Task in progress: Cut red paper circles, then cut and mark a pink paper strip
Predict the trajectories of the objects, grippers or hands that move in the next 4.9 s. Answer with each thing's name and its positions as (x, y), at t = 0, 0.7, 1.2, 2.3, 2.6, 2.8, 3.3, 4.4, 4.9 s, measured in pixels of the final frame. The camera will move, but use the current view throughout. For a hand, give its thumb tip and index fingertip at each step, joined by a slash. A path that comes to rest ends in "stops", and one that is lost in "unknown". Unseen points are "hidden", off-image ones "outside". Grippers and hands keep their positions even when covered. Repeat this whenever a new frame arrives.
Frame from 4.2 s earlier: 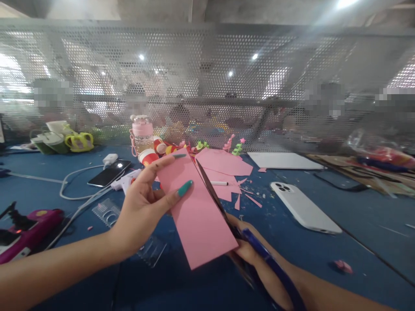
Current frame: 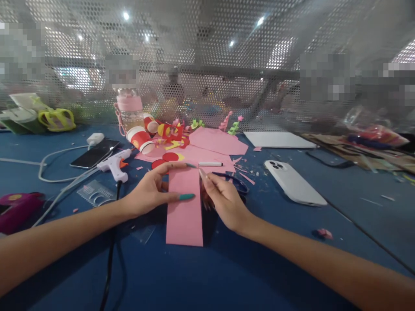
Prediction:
folded pink paper strip: (184, 205) (186, 205) (186, 207) (169, 199) (136, 195) (134, 195) (158, 201) (182, 187) (186, 187)
left hand: (190, 197)/(190, 167) (190, 196)/(191, 167) (192, 199)/(193, 168) (165, 165)/(167, 162) (163, 171)/(155, 171) (164, 168)/(155, 171) (166, 168)/(162, 161) (179, 189)/(175, 149) (179, 176)/(158, 138)
right hand: (203, 176)/(206, 195) (202, 180)/(210, 196) (198, 181)/(207, 198) (208, 186)/(211, 208) (206, 197)/(210, 220) (204, 199)/(210, 222) (206, 198)/(209, 216) (196, 202)/(193, 184) (191, 200)/(194, 174)

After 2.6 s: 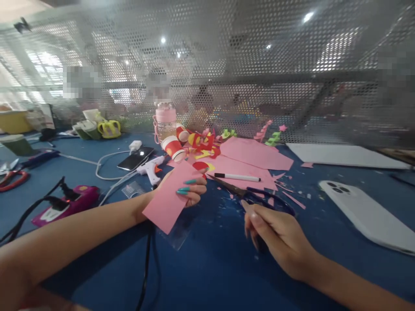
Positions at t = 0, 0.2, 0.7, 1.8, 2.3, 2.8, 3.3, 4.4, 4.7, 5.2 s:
folded pink paper strip: (171, 197) (170, 197) (190, 205) (218, 196) (222, 196) (221, 193) (225, 196) (222, 189) (232, 177) (232, 193)
left hand: (197, 177)/(190, 176) (198, 174)/(190, 177) (199, 174)/(196, 167) (216, 198)/(211, 156) (217, 185)/(195, 145) (226, 194)/(220, 181) (226, 199)/(224, 186) (206, 171)/(200, 177) (210, 176)/(207, 178) (218, 182)/(214, 184)
right hand: (247, 211)/(250, 237) (244, 213)/(250, 240) (246, 212)/(248, 232) (234, 214)/(230, 194) (229, 211)/(230, 184) (225, 221)/(230, 198) (218, 233)/(225, 241) (228, 210)/(240, 229) (266, 177)/(262, 198) (267, 181)/(252, 194)

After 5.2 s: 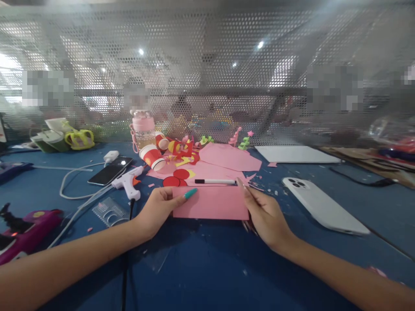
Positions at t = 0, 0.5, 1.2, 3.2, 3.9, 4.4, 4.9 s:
folded pink paper strip: (211, 202) (212, 203) (210, 206) (205, 205) (200, 197) (206, 205) (207, 207)
blue-handled scissors: hidden hidden hidden (259, 161) (247, 190) (242, 203) (240, 203)
left hand: (196, 192)/(194, 194) (197, 193)/(194, 195) (199, 201)/(197, 197) (197, 195)/(196, 192) (192, 194)/(189, 175) (194, 209)/(200, 182) (190, 212)/(202, 188)
right hand: (240, 187)/(230, 200) (242, 188)/(234, 205) (239, 190)/(226, 201) (252, 178)/(250, 178) (241, 203)/(258, 195) (240, 220)/(242, 196) (239, 221)/(243, 200)

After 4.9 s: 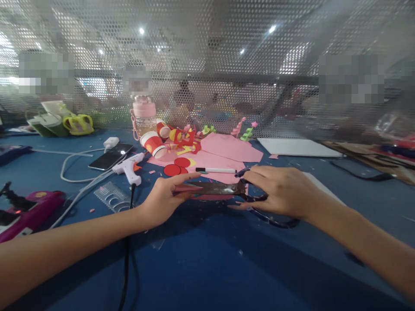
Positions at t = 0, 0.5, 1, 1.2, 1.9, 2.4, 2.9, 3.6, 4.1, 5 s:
blue-handled scissors: (239, 189) (238, 189) (238, 189) (238, 189) (238, 189) (239, 190) (237, 193) (237, 194) (238, 194) (250, 167)
left hand: (189, 196)/(202, 175) (187, 196)/(202, 175) (190, 195)/(203, 176) (190, 194)/(202, 176) (190, 193)/(201, 177) (192, 192)/(200, 176) (191, 194)/(202, 177) (190, 195)/(202, 179) (191, 195)/(202, 179) (194, 182)/(195, 173)
right hand: (237, 205)/(241, 187) (236, 205)/(241, 189) (238, 205)/(241, 189) (238, 205)/(241, 189) (241, 205)/(245, 189) (240, 205)/(247, 188) (236, 206)/(238, 185) (237, 208)/(238, 182) (239, 208)/(238, 183) (242, 174)/(252, 177)

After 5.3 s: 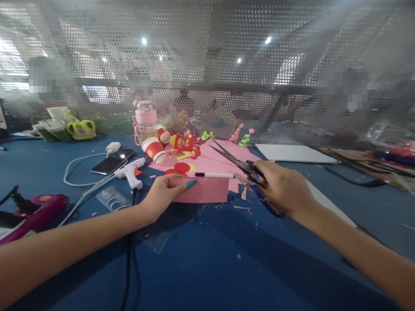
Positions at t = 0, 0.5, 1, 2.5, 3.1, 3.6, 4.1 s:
folded pink paper strip: (199, 190) (200, 192) (202, 193) (210, 201) stops
blue-handled scissors: (248, 169) (244, 176) (242, 185) (241, 196) (245, 195) stops
left hand: (194, 182)/(193, 179) (195, 190)/(195, 181) (198, 199)/(203, 188) (195, 199)/(203, 195) (194, 199)/(201, 199) stops
right hand: (243, 172)/(251, 179) (240, 179)/(245, 177) (239, 192)/(245, 183) (238, 205)/(244, 191) (239, 204)/(251, 192) stops

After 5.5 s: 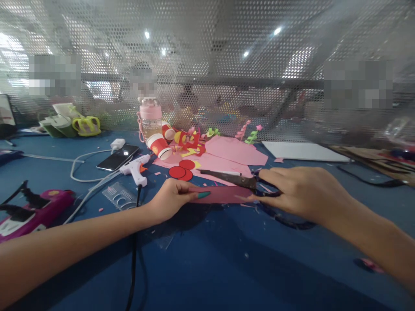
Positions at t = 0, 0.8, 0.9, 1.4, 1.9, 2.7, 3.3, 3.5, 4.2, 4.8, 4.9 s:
folded pink paper strip: (218, 195) (212, 180) (212, 183) (212, 183) (207, 171) (210, 187) (210, 189) (212, 190) stops
blue-handled scissors: (253, 184) (253, 174) (253, 174) (250, 177) (253, 179) (250, 178) (250, 178) (250, 177) (258, 167) (265, 183) (265, 183)
left hand: (199, 196)/(208, 191) (202, 187)/(200, 186) (199, 188)/(202, 185) (205, 187)/(202, 182) (196, 173)/(189, 168) (203, 189)/(198, 178) (204, 188)/(200, 181) (202, 193)/(200, 181) (206, 191)/(205, 188) (203, 194)/(205, 186) (204, 195)/(205, 187)
right hand: (244, 192)/(259, 184) (249, 175)/(257, 178) (250, 175)/(256, 179) (251, 179)/(254, 184) (248, 179)/(255, 187) (249, 179)/(256, 187) (246, 179)/(255, 187) (245, 178)/(256, 188) (256, 172)/(261, 175) (265, 192)/(264, 183) (265, 191)/(263, 182)

